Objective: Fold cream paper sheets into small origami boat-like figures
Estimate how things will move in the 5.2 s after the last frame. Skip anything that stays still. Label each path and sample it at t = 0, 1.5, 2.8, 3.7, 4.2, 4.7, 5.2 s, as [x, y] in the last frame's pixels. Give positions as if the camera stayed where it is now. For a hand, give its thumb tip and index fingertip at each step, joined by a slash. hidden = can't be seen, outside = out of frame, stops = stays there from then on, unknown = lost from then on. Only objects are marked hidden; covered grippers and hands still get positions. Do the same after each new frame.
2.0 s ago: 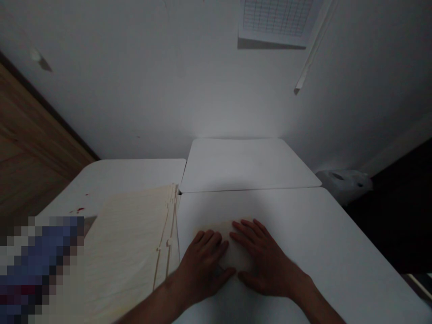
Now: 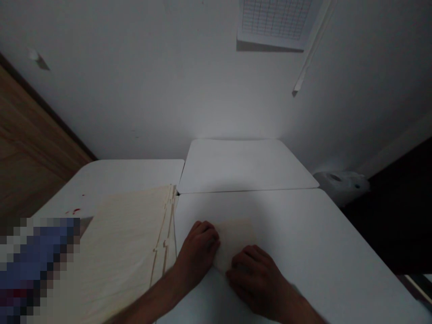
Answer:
left hand: [215, 241]/[220, 244] [216, 243]/[220, 246] [208, 288]/[225, 275] [208, 276]/[213, 260] [206, 276]/[206, 256] [207, 275]/[198, 248] [203, 272]/[202, 248]
right hand: [234, 281]/[236, 285] [236, 285]/[230, 281] stops

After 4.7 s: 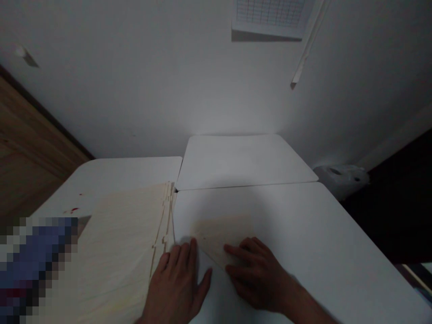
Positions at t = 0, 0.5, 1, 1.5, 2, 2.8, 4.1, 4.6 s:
folded cream paper sheet: [222, 241] [222, 240] [223, 239] [230, 244] [235, 245] [234, 244] [232, 242] [230, 240]
left hand: [207, 269]/[198, 243] [203, 266]/[201, 243] [215, 257]/[219, 259] [227, 266]/[221, 250] [223, 271]/[230, 253] [231, 276]/[232, 253] [219, 262]/[229, 248] [220, 265]/[227, 255]
right hand: [237, 282]/[231, 276] [237, 281]/[230, 276] [239, 286]/[232, 278] [256, 282]/[255, 284] [272, 275]/[260, 265] [269, 277]/[259, 270] [265, 263]/[255, 252] [251, 259]/[245, 254]

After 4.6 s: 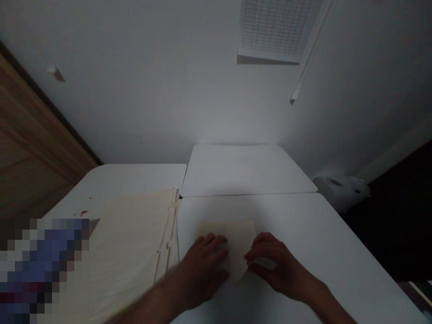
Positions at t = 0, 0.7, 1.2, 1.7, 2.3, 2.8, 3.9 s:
folded cream paper sheet: [232, 247] [229, 246] [225, 244] [222, 243] stops
left hand: [221, 272]/[228, 262] [223, 272]/[230, 263] [222, 275]/[223, 282] [225, 272]/[225, 279] [227, 273]/[227, 272] [227, 272]/[230, 268] [227, 274]/[227, 269]
right hand: [252, 266]/[246, 262] [240, 250]/[236, 241] [235, 244]/[231, 235] [231, 242]/[227, 233] stops

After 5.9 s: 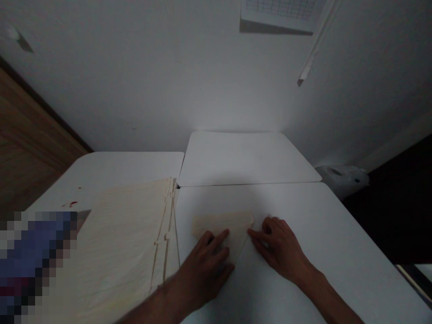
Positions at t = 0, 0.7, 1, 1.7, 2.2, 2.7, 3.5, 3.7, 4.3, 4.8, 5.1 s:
left hand: [227, 264]/[227, 264] [226, 263]/[230, 261] [226, 263]/[228, 263] [226, 261]/[228, 265] [212, 255]/[225, 258] [208, 230]/[212, 235] [206, 229]/[214, 221] [204, 229]/[212, 215] [206, 229]/[206, 235] [197, 237]/[207, 238] [196, 242]/[209, 238]
right hand: [256, 240]/[249, 232] [246, 257]/[231, 242] [256, 238]/[248, 223] [254, 250]/[243, 240] [252, 232]/[248, 223] [235, 233]/[234, 234] [235, 234]/[228, 206] [234, 236]/[231, 219] [238, 228]/[236, 229] [236, 234]/[223, 231] [231, 235]/[222, 228]

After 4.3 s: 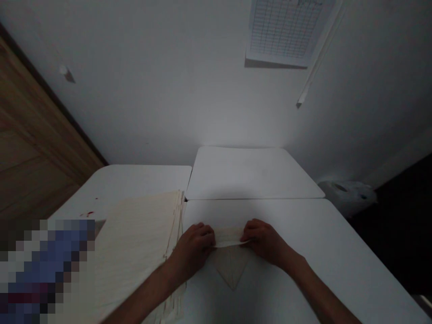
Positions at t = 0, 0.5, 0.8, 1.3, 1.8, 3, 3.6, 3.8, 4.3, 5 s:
folded cream paper sheet: [229, 252] [228, 252] [226, 252] [227, 251] [224, 251] [224, 251] [230, 251] [230, 251] [222, 245] [228, 251]
left hand: [212, 244]/[212, 250] [204, 252]/[213, 253] [203, 257]/[216, 253] [212, 250]/[215, 255] [210, 251]/[213, 255] [215, 284]/[217, 255] [214, 284]/[215, 255] [214, 284]/[212, 254] [213, 283]/[214, 254] [214, 283]/[221, 256]
right hand: [244, 243]/[242, 245] [241, 250]/[229, 246] [236, 250]/[228, 243] [244, 254]/[234, 244] [236, 260]/[227, 245] [237, 257]/[226, 243] [265, 253]/[257, 238] [265, 253]/[257, 238] [238, 273]/[223, 253] [247, 272]/[237, 248]

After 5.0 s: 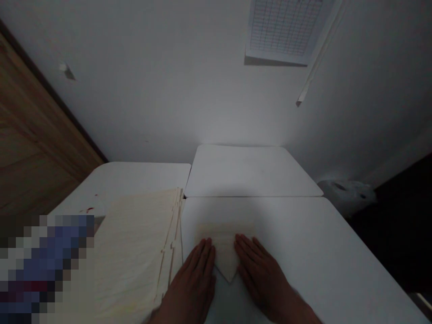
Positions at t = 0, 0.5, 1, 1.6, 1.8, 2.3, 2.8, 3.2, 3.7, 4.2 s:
folded cream paper sheet: [225, 248] [229, 248] [227, 248] [228, 255] [227, 252] [229, 241] [230, 244] [231, 240] stops
left hand: [210, 278]/[218, 252] [203, 247]/[211, 254] [209, 250]/[214, 226] [208, 248]/[211, 241] [207, 247]/[212, 238] [204, 247]/[215, 245] [210, 264]/[212, 265] [215, 243]/[211, 252] [214, 240]/[214, 245] [214, 240]/[216, 245]
right hand: [244, 268]/[234, 244] [249, 243]/[244, 232] [240, 251]/[233, 223] [242, 250]/[241, 239] [242, 244]/[241, 238] [254, 241]/[246, 241] [257, 258]/[250, 257] [249, 242]/[249, 245] [248, 240]/[246, 235] [249, 239]/[245, 233]

